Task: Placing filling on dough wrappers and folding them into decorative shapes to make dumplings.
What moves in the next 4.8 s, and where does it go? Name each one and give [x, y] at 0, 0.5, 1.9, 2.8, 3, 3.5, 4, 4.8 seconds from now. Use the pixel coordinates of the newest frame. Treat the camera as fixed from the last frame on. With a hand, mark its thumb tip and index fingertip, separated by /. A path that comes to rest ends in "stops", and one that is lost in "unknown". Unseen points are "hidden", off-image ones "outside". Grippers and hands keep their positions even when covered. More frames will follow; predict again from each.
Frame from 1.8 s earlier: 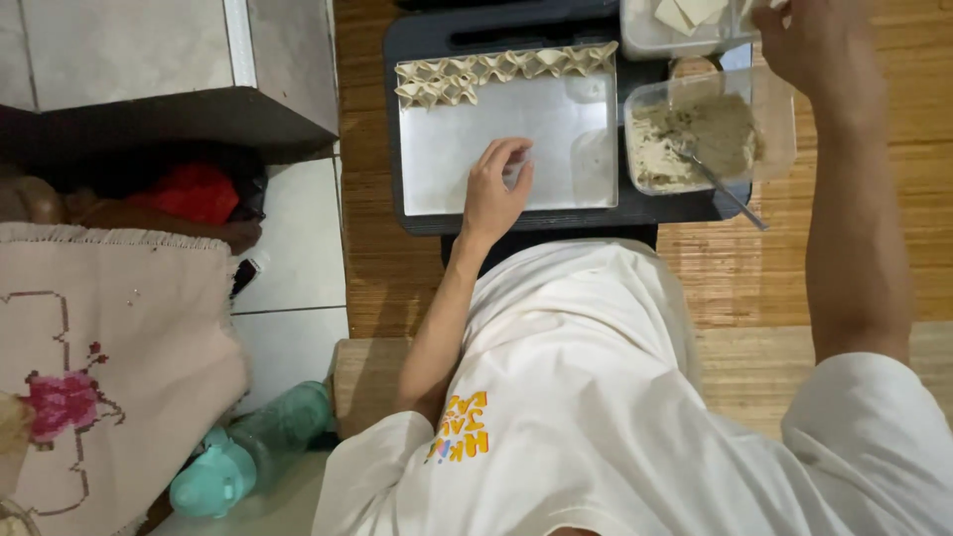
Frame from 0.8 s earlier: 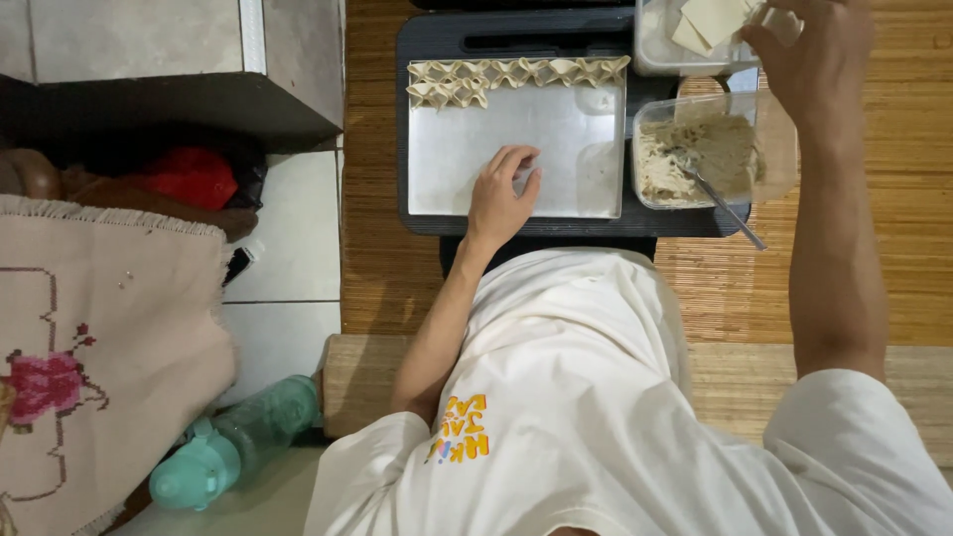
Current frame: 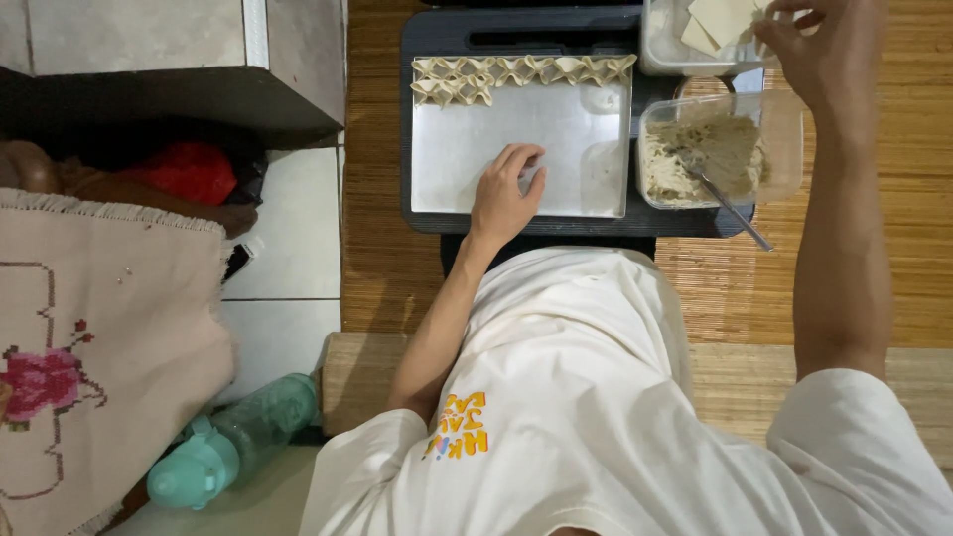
square dough wrapper: [768, 30] [772, 29] [546, 169] [561, 177] [560, 179] [570, 176] [583, 160] [593, 146]
metal fork: [721, 197] [721, 197] [724, 198] [777, 162] [771, 159] [776, 157] [800, 146] [687, 159]
left hand: [542, 169]/[544, 155] [543, 171]/[544, 156] [545, 182]/[547, 147] [557, 187]/[560, 153] [559, 188]/[560, 154] [564, 187]/[568, 144] [571, 166]/[576, 123] [576, 162]/[581, 100]
right hand: [755, 13]/[767, 12] [786, 23]/[780, 21] [736, 231]/[741, 196] [810, 139]/[784, 153] [801, 135]/[773, 151] [815, 136]/[778, 149] [858, 145]/[820, 147] [745, 166]/[728, 165]

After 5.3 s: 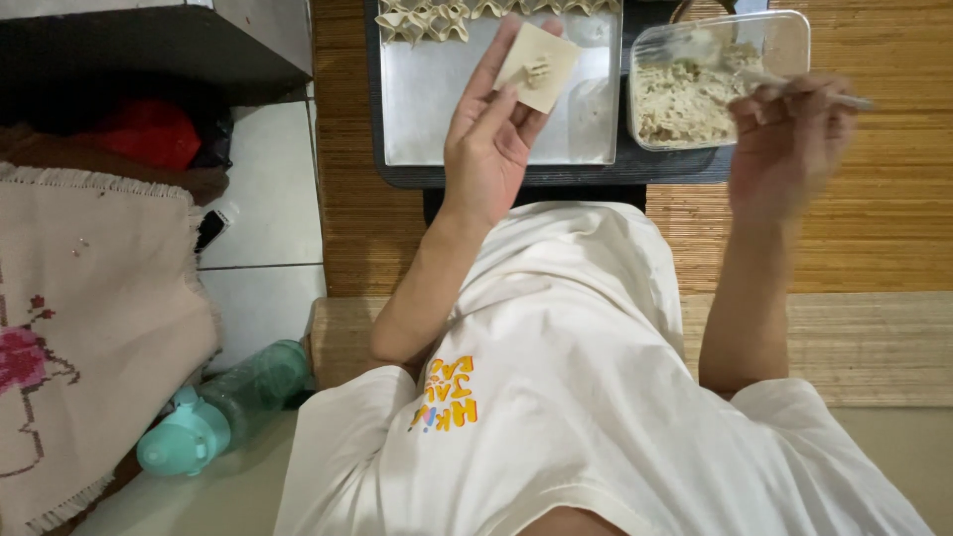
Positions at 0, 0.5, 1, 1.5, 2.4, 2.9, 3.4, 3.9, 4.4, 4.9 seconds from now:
square dough wrapper: [536, 69] [526, 92] [529, 96] [534, 97] [560, 97] [561, 90] [561, 82] [552, 82] [519, 81] [519, 88]
metal fork: [782, 86] [782, 100] [768, 102] [770, 93] [717, 81] [688, 87] [661, 100] [674, 94] [803, 81] [716, 122]
left hand: [519, 91]/[511, 24] [515, 111]/[508, 54] [519, 115]/[511, 56] [527, 116]/[516, 56] [546, 113]/[548, 59] [537, 105]/[545, 43] [544, 105]/[542, 30] [531, 99]/[532, 30] [518, 123]/[497, 35] [524, 124]/[494, 49]
right hand: [818, 89]/[799, 89] [830, 73]/[797, 91] [809, 73]/[774, 91] [822, 69]/[781, 87] [788, 85]/[757, 91] [755, 99]/[734, 97] [728, 111]/[712, 110] [744, 104]/[736, 105] [851, 91]/[844, 90] [723, 155]/[718, 135]

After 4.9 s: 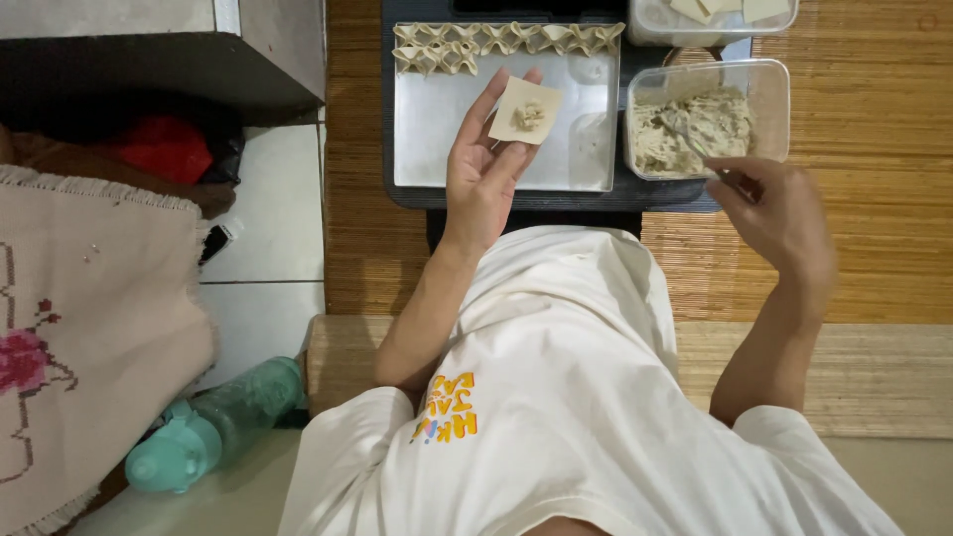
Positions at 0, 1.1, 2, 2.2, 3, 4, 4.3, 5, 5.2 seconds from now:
square dough wrapper: [526, 112] [535, 127] [541, 146] [535, 146] [542, 144] [571, 134] [575, 131] [560, 123] [562, 125]
left hand: [530, 144]/[504, 76] [549, 147]/[517, 87] [542, 165]/[511, 100] [537, 158]/[505, 98] [542, 156]/[508, 96] [569, 145]/[553, 123] [582, 159]/[562, 115] [538, 137]/[511, 84] [539, 139]/[514, 85]
right hand: [712, 182]/[708, 164] [556, 142]/[561, 135] [558, 156]/[572, 152] [553, 152]/[566, 149] [560, 145]/[572, 147] [580, 133]/[599, 127] [572, 121]/[593, 111] [581, 118]/[582, 108] [582, 117]/[592, 105]

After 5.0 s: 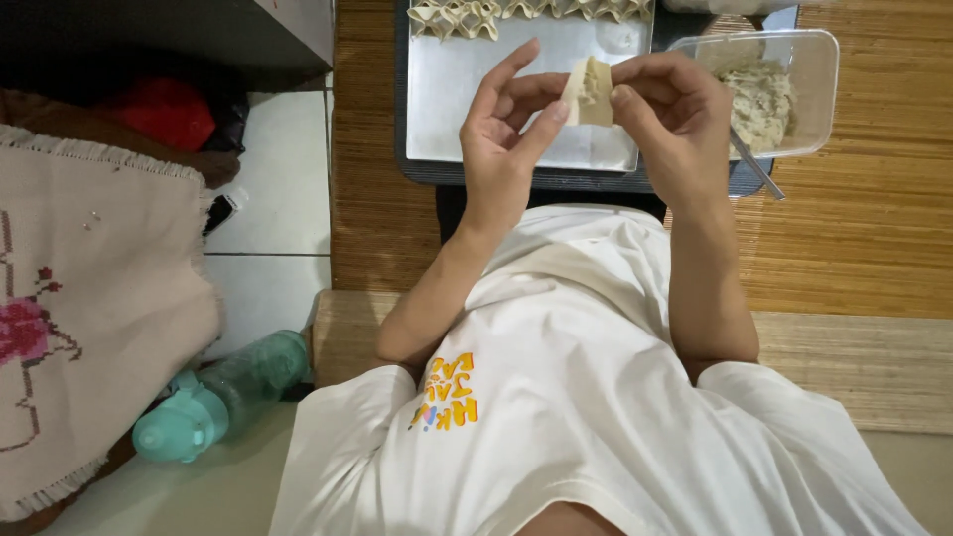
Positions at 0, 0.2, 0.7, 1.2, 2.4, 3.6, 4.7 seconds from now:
square dough wrapper: [590, 94] [590, 96] [597, 95] [590, 106] [590, 113] [593, 123] [574, 104]
left hand: [564, 109]/[537, 47] [565, 111]/[540, 50] [598, 145]/[543, 33] [598, 145]/[558, 49] [594, 132]/[543, 57] [591, 129]/[550, 75] [568, 116]/[568, 99]
right hand: [613, 88]/[614, 77] [613, 87]/[625, 74] [633, 86]/[654, 80] [618, 103]/[627, 98] [614, 121]/[625, 114] [608, 140]/[645, 136] [611, 114]/[632, 100]

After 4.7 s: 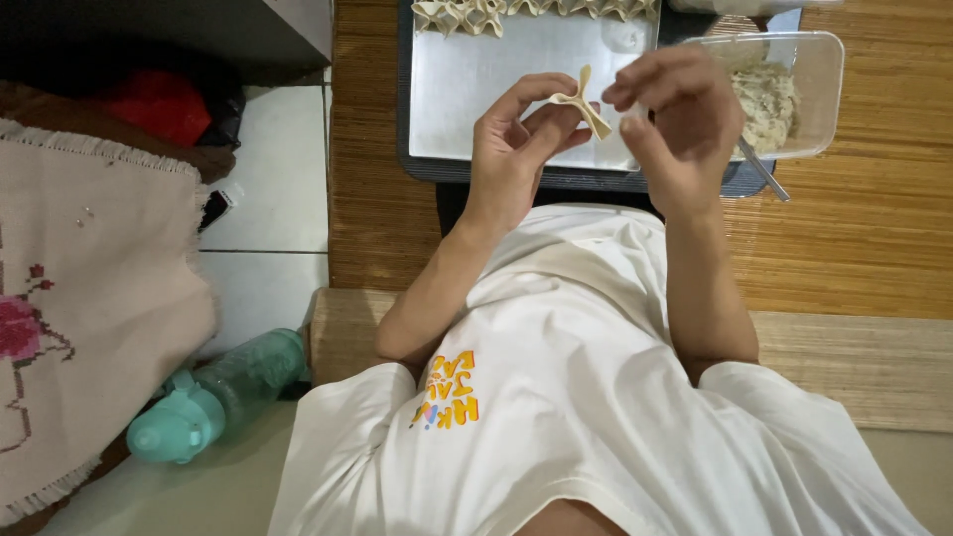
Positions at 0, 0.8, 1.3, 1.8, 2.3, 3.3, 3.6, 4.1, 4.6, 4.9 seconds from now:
square dough wrapper: [581, 103] [578, 104] [589, 113] [594, 116] [590, 109] [604, 117] [608, 117] [586, 98] [601, 113] [600, 121]
left hand: [574, 115]/[575, 97] [571, 116]/[566, 104] [551, 113]/[576, 112] [570, 119]/[594, 109] [568, 126]/[577, 97] [589, 133]/[596, 112] [594, 136]/[597, 119] [576, 118]/[574, 103] [591, 133]/[566, 98] [591, 133]/[566, 107]
right hand: [620, 113]/[641, 99] [610, 100]/[603, 108] [602, 120]/[616, 97] [613, 116]/[618, 96] [624, 115]/[654, 83] [608, 118]/[648, 97] [611, 117]/[651, 98] [590, 141]/[614, 107] [613, 114]/[618, 102] [612, 119]/[612, 108]

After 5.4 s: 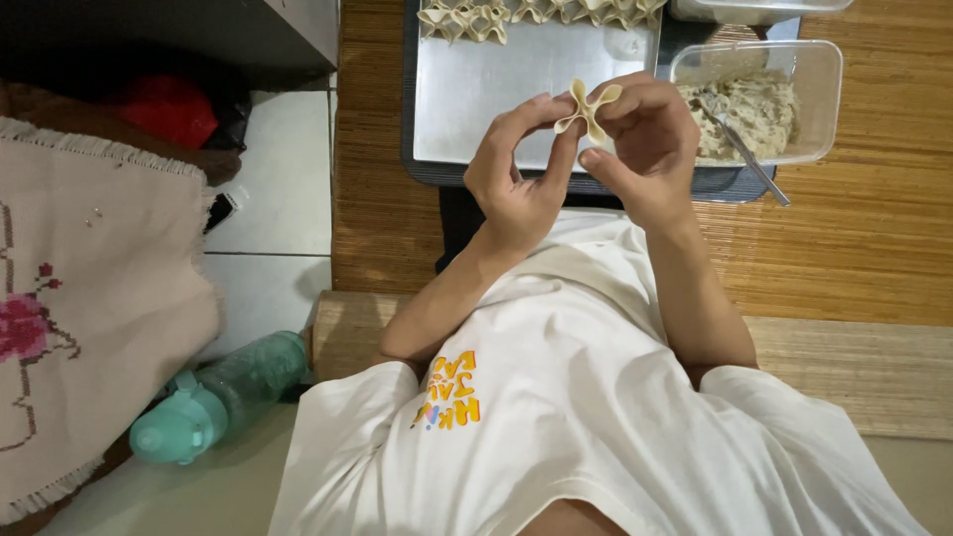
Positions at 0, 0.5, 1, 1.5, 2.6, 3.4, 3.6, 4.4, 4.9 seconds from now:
square dough wrapper: [585, 110] [604, 123] [599, 122] [597, 106] [603, 101] [570, 138] [555, 129] [518, 30] [513, 25]
left hand: [578, 122]/[549, 106] [589, 137]/[562, 83] [583, 136]/[547, 87] [568, 130]/[543, 92] [578, 132]/[541, 92] [558, 145]/[520, 99] [544, 137]/[505, 96] [500, 120]/[477, 81] [507, 122]/[488, 85]
right hand: [586, 145]/[617, 111] [613, 123]/[616, 109] [606, 122]/[622, 104] [600, 120]/[609, 107] [603, 116]/[617, 101] [576, 134]/[578, 128] [557, 130]/[560, 121] [537, 32]/[533, 27] [535, 25]/[529, 19]

